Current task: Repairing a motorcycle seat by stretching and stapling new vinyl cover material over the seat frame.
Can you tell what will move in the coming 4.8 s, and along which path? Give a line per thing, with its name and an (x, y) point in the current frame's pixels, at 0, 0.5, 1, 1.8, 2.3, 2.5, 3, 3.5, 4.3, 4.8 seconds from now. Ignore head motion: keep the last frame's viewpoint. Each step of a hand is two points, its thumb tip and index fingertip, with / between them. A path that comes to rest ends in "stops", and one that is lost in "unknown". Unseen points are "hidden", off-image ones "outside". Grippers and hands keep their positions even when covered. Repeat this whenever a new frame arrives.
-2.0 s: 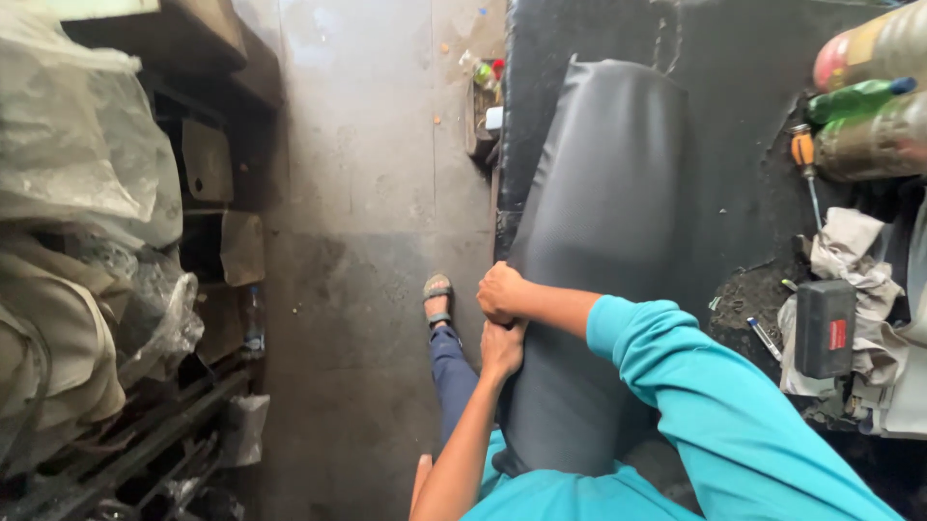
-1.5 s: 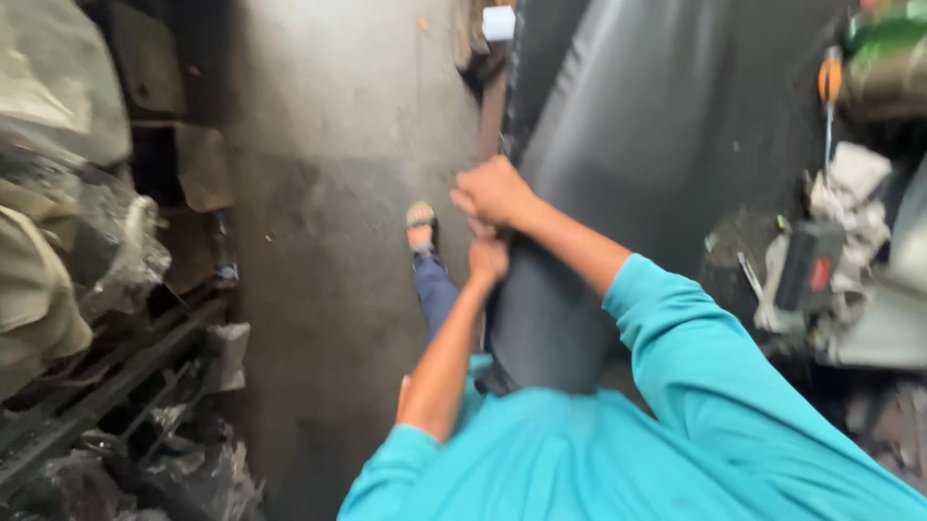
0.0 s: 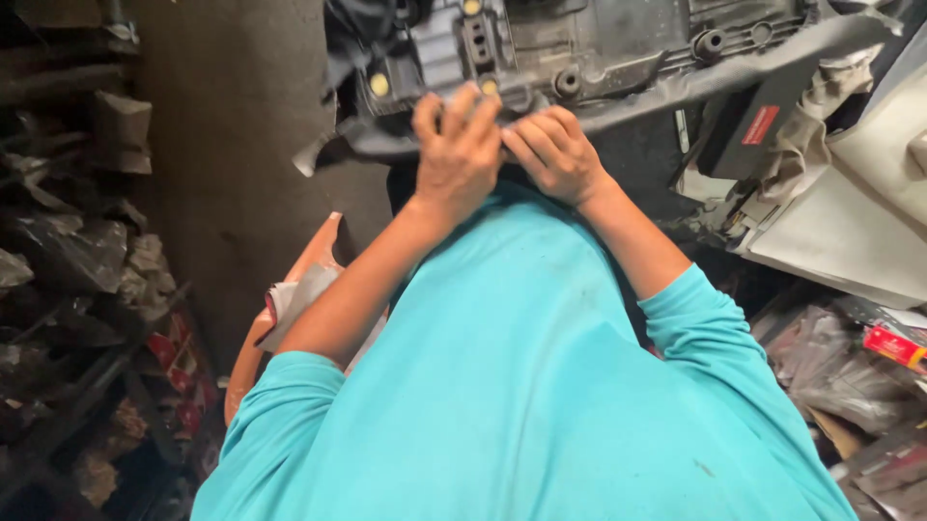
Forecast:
motorcycle seat with dark grey vinyl cover: (579, 58) (576, 83) (566, 101) (530, 69) (521, 68) (533, 49) (490, 96) (528, 114) (530, 76) (583, 97)
silver metal staple gun: hidden (609, 163) (609, 161) (516, 131) (530, 138) (618, 148) (627, 170) stops
left hand: (499, 142)/(488, 128) (491, 160)/(495, 136) (480, 176)/(506, 156) (479, 145)/(484, 125) (471, 136)/(478, 120) (474, 134)/(482, 119) (473, 155)/(488, 121) (466, 1)/(455, 0) (493, 165)/(525, 71) (551, 107)/(557, 6)
right hand: (510, 146)/(508, 127) (518, 164)/(512, 143) (567, 185)/(613, 147) (530, 153)/(544, 156) (539, 183)/(547, 167) (615, 183)/(632, 166) (518, 150)/(560, 121) (614, 134)/(605, 117) (669, 48)/(648, 27) (628, 144)/(639, 126)

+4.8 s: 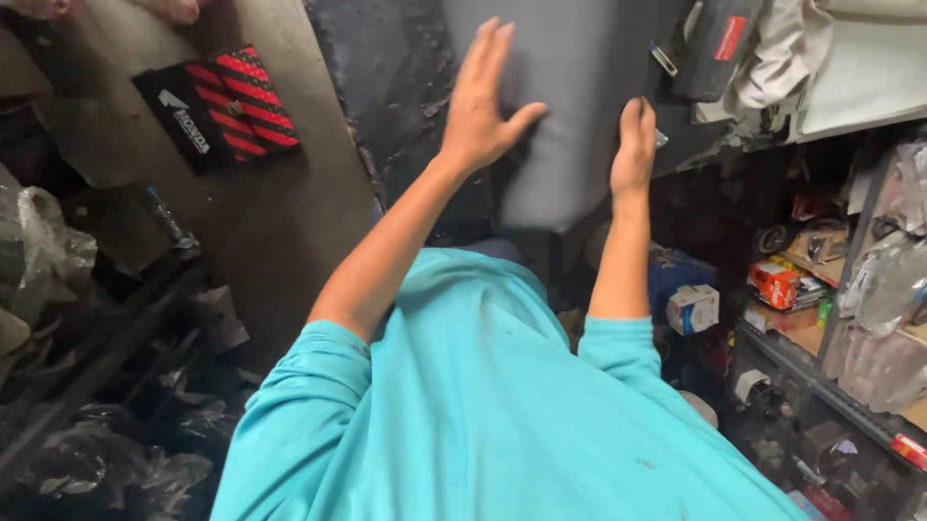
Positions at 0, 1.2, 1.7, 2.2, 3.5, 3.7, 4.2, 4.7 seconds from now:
motorcycle seat with dark grey vinyl cover: (565, 87) (550, 83) (573, 156) (589, 166) (587, 145) (581, 134) (597, 123) (630, 131)
left hand: (541, 111)/(502, 25) (466, 220)/(458, 214) unknown
right hand: (630, 102)/(630, 84) outside (706, 194)/(672, 183) (629, 234)/(612, 246) (469, 247)/(461, 208) (471, 241)/(474, 196) (477, 172)/(460, 139) (493, 165)/(469, 136)

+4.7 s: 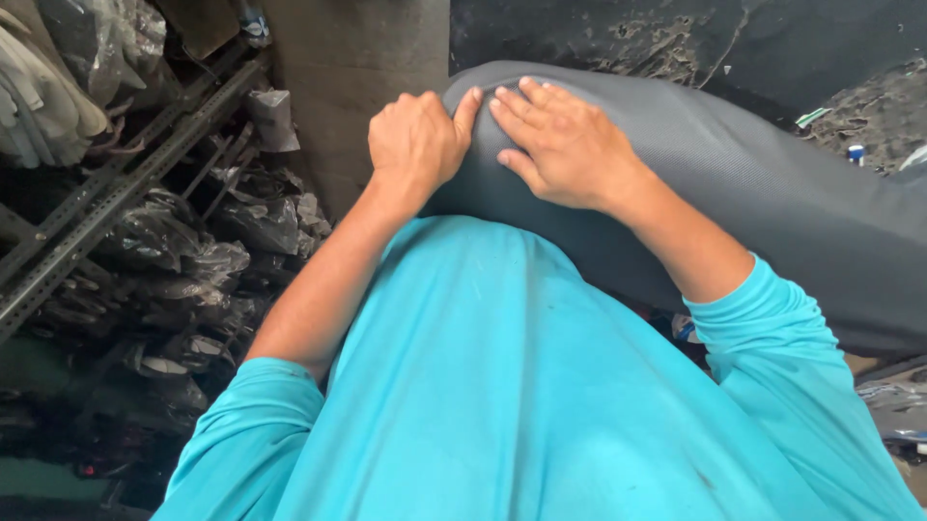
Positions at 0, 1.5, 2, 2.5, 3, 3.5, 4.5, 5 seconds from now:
motorcycle seat with dark grey vinyl cover: (688, 195) (715, 203) (745, 254) (811, 187) (609, 74) (514, 90) (493, 74) (476, 72)
silver metal staple gun: (773, 197) (773, 197) (773, 197) (773, 197) (773, 197) (722, 127) (516, 168) (497, 190)
left hand: (479, 92)/(435, 123) (587, 146)/(511, 109) (598, 121)/(514, 118) (527, 156)/(491, 163) (605, 185)/(582, 181) (528, 164)/(515, 152) (495, 112)/(535, 61) (481, 122)/(526, 56)
right hand: (506, 155)/(497, 103) (502, 98)/(527, 117) (654, 88)/(710, 76) (799, 269)/outside (803, 22)/outside (657, 130)/(742, 105) (511, 171)/(522, 163) (491, 212)/(501, 202)

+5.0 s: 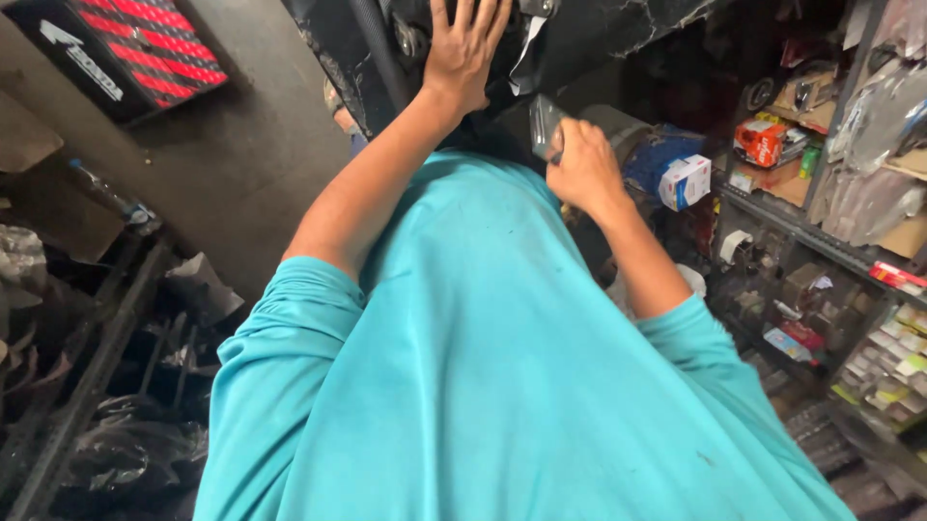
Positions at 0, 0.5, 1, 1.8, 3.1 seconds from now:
motorcycle seat with dark grey vinyl cover: (456, 51) (462, 50) (465, 50) (473, 51) outside
silver metal staple gun: (547, 130) (521, 121) (552, 116) (582, 124) (543, 6)
left hand: (480, 99)/outside (505, 56)/(519, 1) (485, 72)/outside (484, 111)/outside unknown
right hand: (551, 158)/(555, 141) (520, 148)/(536, 120) (565, 143)/(564, 125) (589, 138)/(586, 117) outside

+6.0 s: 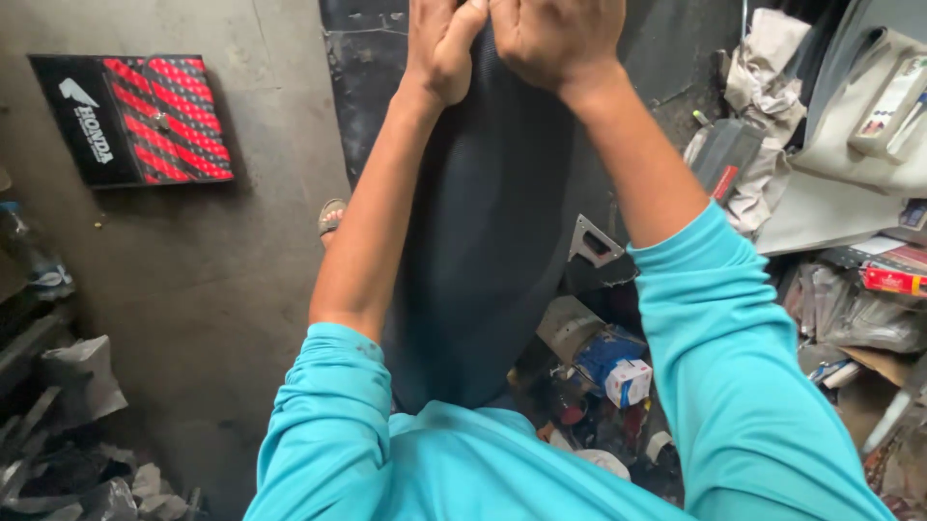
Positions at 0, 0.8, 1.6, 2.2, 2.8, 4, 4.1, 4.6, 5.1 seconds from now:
motorcycle seat with dark grey vinyl cover: (485, 203) (467, 122) outside (510, 178) (638, 246) (496, 202) (493, 208) (433, 219) (392, 228)
left hand: (484, 18)/outside outside outside (525, 21)/outside (919, 226)/outside (573, 225)/(569, 218) (572, 231)/(567, 225) (566, 265)/(554, 261) (554, 284)/(541, 270)

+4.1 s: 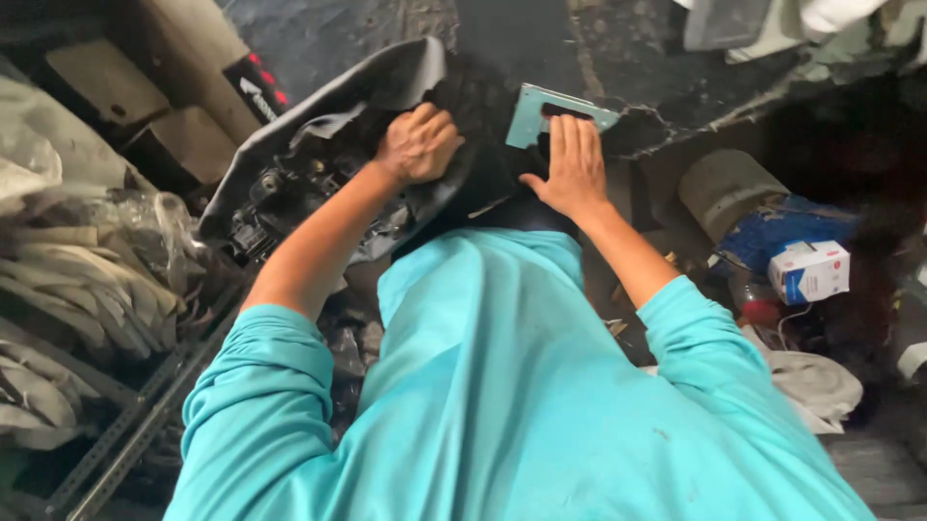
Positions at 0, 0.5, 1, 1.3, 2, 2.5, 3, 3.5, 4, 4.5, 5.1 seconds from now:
motorcycle seat with dark grey vinyl cover: (340, 159) (324, 180) (314, 194) (315, 197) (322, 181) (316, 183) (319, 178) (317, 171) (312, 160) (320, 149) (312, 146)
silver metal staple gun: (558, 116) (592, 103) (592, 103) (592, 103) (592, 103) (592, 103) (590, 92) (565, 142) (522, 169) stops
left hand: (458, 141)/(445, 138) (472, 177)/(456, 177) (475, 198)/(463, 185) (476, 193)/(459, 187) (460, 189)/(460, 180) (461, 178)/(458, 165) (464, 168)/(459, 164) (462, 165)/(457, 163) (461, 175)/(455, 168) (454, 172)/(447, 169) (453, 168)/(447, 162)
right hand: (525, 170)/(551, 120) (472, 128)/(490, 123) (484, 166)/(510, 151) (496, 165)/(522, 162) (498, 153)/(496, 153) (488, 161)/(487, 158) (537, 142)/(547, 107) (567, 160)/(556, 138) (516, 171)/(515, 162) (532, 175)/(514, 150) (537, 181)/(518, 166)

